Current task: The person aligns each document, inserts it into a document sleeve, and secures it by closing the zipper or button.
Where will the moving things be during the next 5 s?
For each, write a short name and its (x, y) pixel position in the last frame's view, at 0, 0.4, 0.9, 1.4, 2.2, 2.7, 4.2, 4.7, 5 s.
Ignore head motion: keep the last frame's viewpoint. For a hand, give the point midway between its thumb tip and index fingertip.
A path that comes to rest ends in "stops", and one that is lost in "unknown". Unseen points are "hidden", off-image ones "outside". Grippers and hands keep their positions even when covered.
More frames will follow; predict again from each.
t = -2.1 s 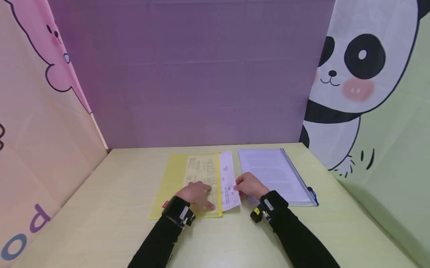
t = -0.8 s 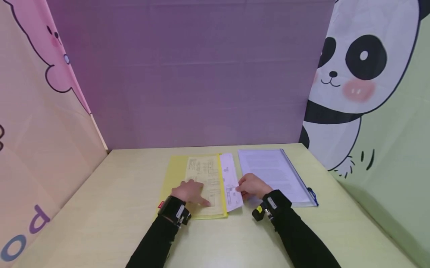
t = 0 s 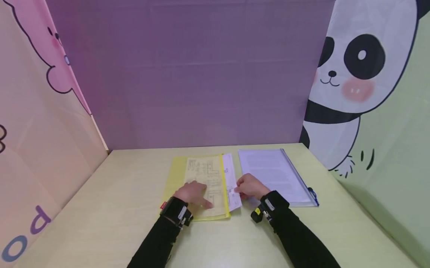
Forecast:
white sheet with printed diagrams: (211, 184) (209, 185) (207, 185) (207, 185) (207, 184) (205, 184) (200, 185) (197, 188) (198, 190)
right hand: (236, 191) (234, 191) (232, 190) (233, 188) (234, 190) (229, 190) (225, 193) (228, 200) (236, 192)

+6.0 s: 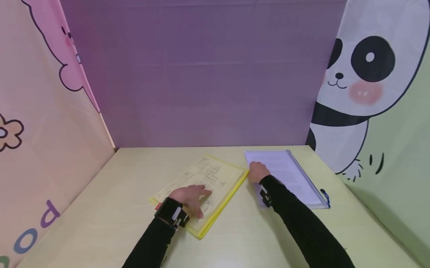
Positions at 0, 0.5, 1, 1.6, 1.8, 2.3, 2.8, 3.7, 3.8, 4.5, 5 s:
right hand: (252, 174) (253, 173) (251, 174) (248, 175) (246, 176) (242, 179) (241, 180) (238, 186) (238, 186) (236, 184) (234, 187)

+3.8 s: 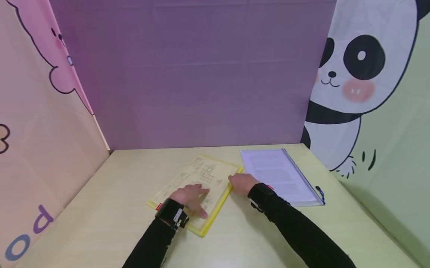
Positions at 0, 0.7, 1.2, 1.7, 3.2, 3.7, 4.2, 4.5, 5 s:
right hand: (234, 186) (232, 184) (231, 187) (229, 191) (228, 194) (228, 195) (226, 198) stops

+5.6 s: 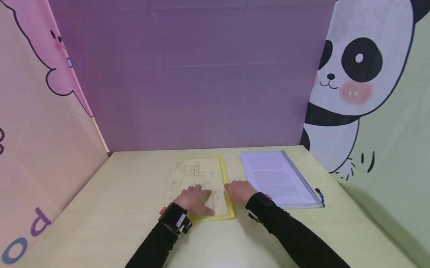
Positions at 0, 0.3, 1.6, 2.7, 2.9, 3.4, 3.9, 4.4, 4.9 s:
right hand: (231, 194) (231, 191) (231, 196) (232, 202) (232, 202) (233, 207) (235, 212) stops

